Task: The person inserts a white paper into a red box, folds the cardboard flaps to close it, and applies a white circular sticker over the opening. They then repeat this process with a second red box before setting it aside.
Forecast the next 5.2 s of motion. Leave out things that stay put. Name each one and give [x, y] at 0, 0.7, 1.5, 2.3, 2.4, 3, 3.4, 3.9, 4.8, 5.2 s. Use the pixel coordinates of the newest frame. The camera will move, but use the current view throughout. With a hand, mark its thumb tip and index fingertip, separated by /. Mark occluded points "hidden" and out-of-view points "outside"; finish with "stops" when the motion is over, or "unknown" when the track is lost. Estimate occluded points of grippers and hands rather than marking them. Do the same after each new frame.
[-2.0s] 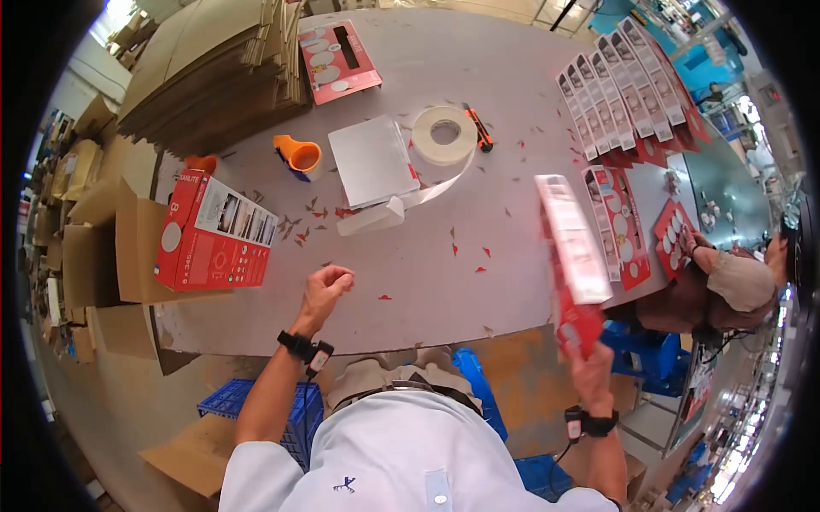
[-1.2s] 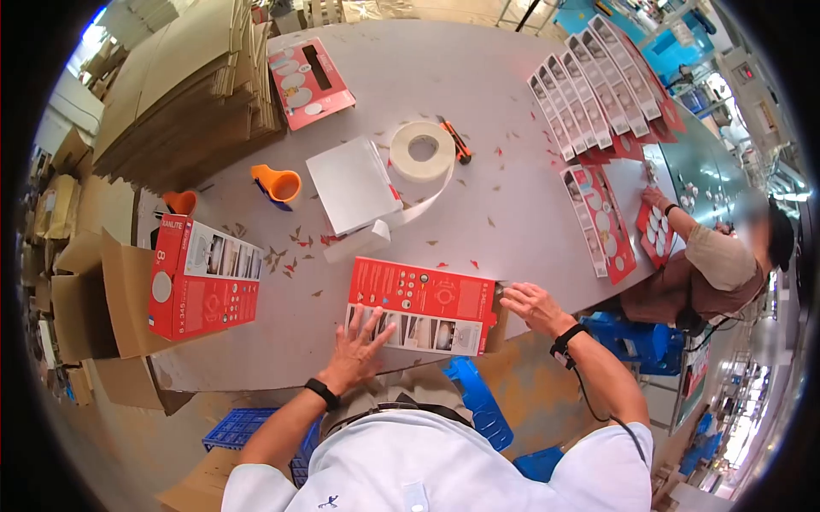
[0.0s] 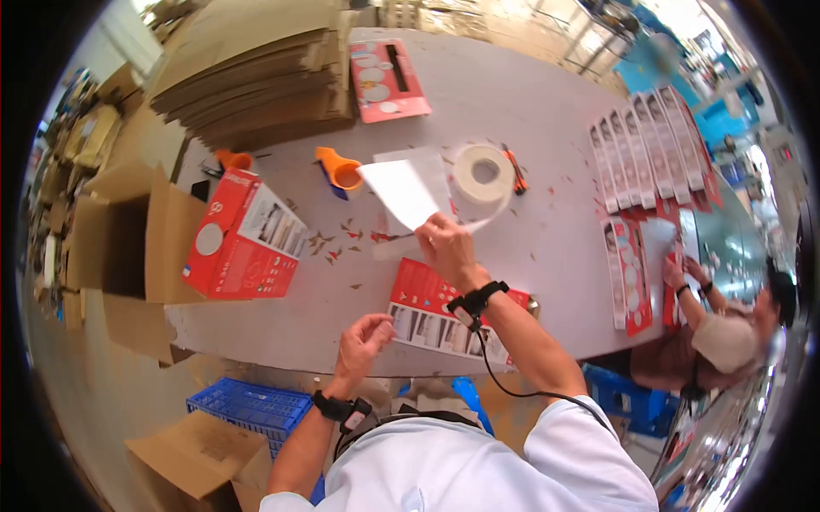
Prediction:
red product box: [448, 315] [448, 315] [456, 311] [455, 307] [455, 307] [452, 307] [456, 308] [461, 311] [500, 310] [448, 313]
white paper sheet: [402, 193] [476, 347] [537, 347] [542, 342] [541, 343] [540, 334] [527, 330] hidden hidden hidden
left hand: [388, 325]/[391, 323] [436, 379]/[429, 382] [422, 330]/[396, 289] [420, 330]/[393, 289] [419, 330]/[392, 289] [421, 330]/[391, 289] [423, 330]/[396, 289] [422, 330]/[394, 291] [430, 324]/[407, 277] [417, 358]/[398, 280]
right hand: [424, 234]/[420, 236] [501, 373]/[496, 369] [555, 369]/[550, 366] [564, 363]/[561, 359] [563, 364]/[560, 361] [561, 355]/[556, 353] [545, 344]/[540, 343] [519, 345]/[517, 337] [532, 344]/[529, 347] [456, 365]/[455, 349]

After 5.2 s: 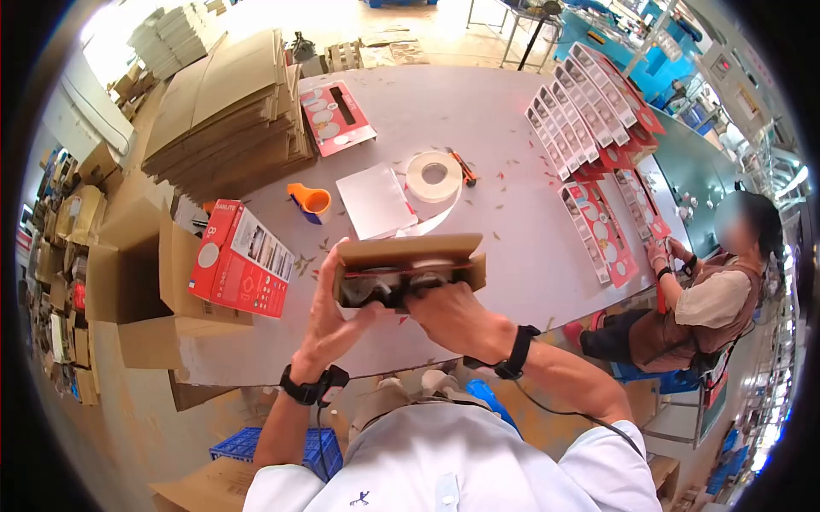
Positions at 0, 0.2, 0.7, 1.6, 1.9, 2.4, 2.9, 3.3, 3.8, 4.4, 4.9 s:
red product box: [407, 279] [403, 281] [404, 276] [407, 276] [406, 272] [407, 269] [406, 258] [404, 258] [404, 252] [406, 262] [407, 268]
left hand: [376, 306]/[346, 241] [378, 314]/[343, 241] [367, 316]/[343, 249] [346, 285]/[339, 250] [345, 276]/[328, 250] [350, 254]/[335, 246] [345, 239]/[338, 236] [347, 246]/[338, 241] [350, 238]/[344, 231] [376, 306]/[364, 263] [361, 296]/[366, 269]
right hand: [419, 316]/[416, 303] [399, 330]/[397, 296] [374, 328]/[372, 312] [465, 274]/[471, 238] [460, 256]/[470, 230] [456, 237]/[467, 228] [459, 224]/[464, 220] [454, 225]/[461, 214] [456, 216]/[459, 209] [447, 276]/[443, 242] [455, 269]/[454, 229]

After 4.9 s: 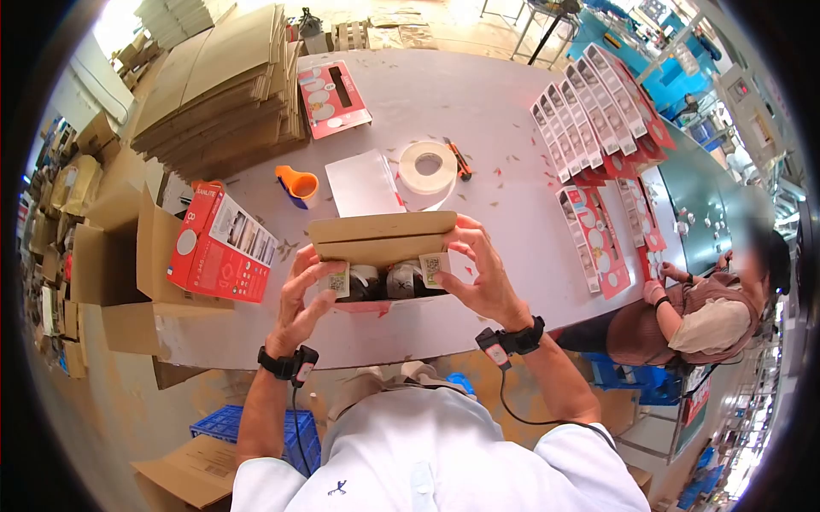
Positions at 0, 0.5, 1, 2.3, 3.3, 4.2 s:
left hand: [335, 298]/[342, 269] [331, 291]/[319, 254] [320, 293]/[310, 257] [376, 291]/[360, 244] [374, 291]/[357, 243] [366, 296]/[356, 245]
right hand: [435, 276]/[437, 235] [435, 280]/[432, 249] [434, 310]/[430, 295] [420, 265]/[421, 206] [522, 276]/[525, 236] [413, 303]/[414, 258]

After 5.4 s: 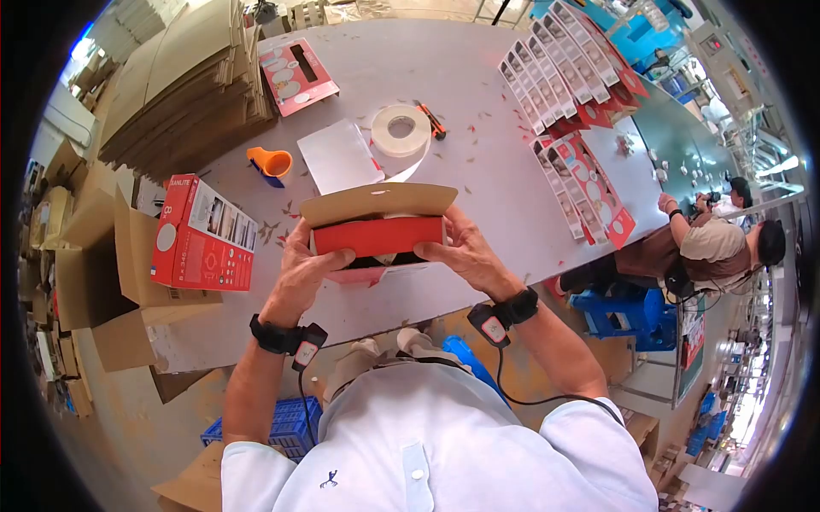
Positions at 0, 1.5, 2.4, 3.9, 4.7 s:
left hand: [351, 256]/[340, 210] [356, 263]/[349, 239] [333, 271]/[329, 227] [366, 267]/[372, 218] [372, 266]/[370, 219]
right hand: [417, 248]/[414, 201] [418, 277]/[410, 249] [416, 267]/[412, 233] [389, 275]/[393, 266] [390, 264]/[397, 260]

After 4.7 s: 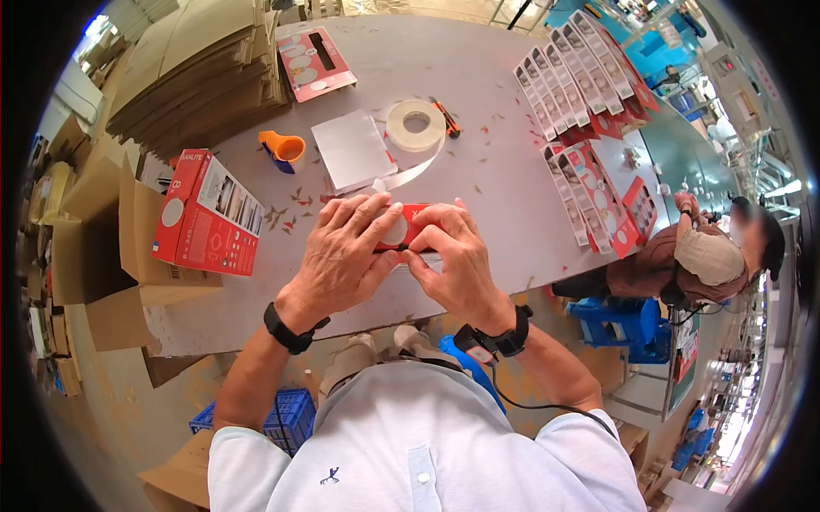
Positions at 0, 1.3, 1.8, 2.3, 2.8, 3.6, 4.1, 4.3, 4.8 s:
red product box: [400, 230] [390, 225] [402, 228] [401, 228] [397, 225] [400, 230] [338, 244] [267, 237] [233, 234]
left hand: [393, 255]/[395, 207] [397, 248]/[401, 200] [398, 251]/[399, 204] [397, 255]/[398, 207] [398, 263]/[399, 217] [402, 261]/[395, 208] [330, 274]/[314, 229] [251, 245]/[230, 212] [216, 210]/[196, 176]
right hand: [411, 254]/[419, 251] [419, 256]/[417, 251] [419, 257]/[416, 251] [416, 256]/[411, 250] [413, 258]/[411, 258] [427, 262]/[427, 206] [408, 271]/[388, 216] [445, 260]/[446, 217] [592, 266]/[595, 274]

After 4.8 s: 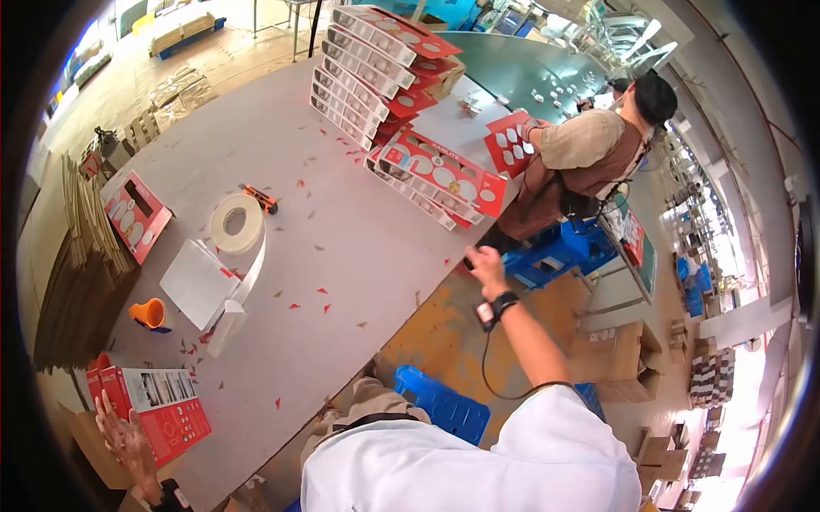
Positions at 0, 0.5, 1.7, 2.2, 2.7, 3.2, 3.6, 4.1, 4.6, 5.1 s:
red product box: [445, 173] [440, 173] [300, 365] [289, 358] [285, 360] [302, 349] stops
white paper sheet: [199, 283] [199, 283] [199, 283] [199, 283] [188, 279] [192, 339] [274, 375] [397, 301] [391, 322] [366, 329]
left hand: [129, 411]/[102, 392] [212, 400]/[199, 388] [293, 424]/[274, 389] [291, 412]/[270, 381] [290, 412]/[269, 382] [228, 386]/[237, 382] [259, 390]/[264, 387] [242, 405]/[235, 398] [276, 401]/[241, 384] [278, 401]/[241, 384]
right hand: [466, 248]/[478, 250] [499, 192]/[487, 201] [374, 321]/[367, 322] [186, 332]/[188, 306] [197, 308]/[197, 305] [221, 343]/[217, 343] [318, 375]/[328, 382] [429, 314]/[425, 316] [427, 324]/[425, 329] [383, 327]/[384, 332]

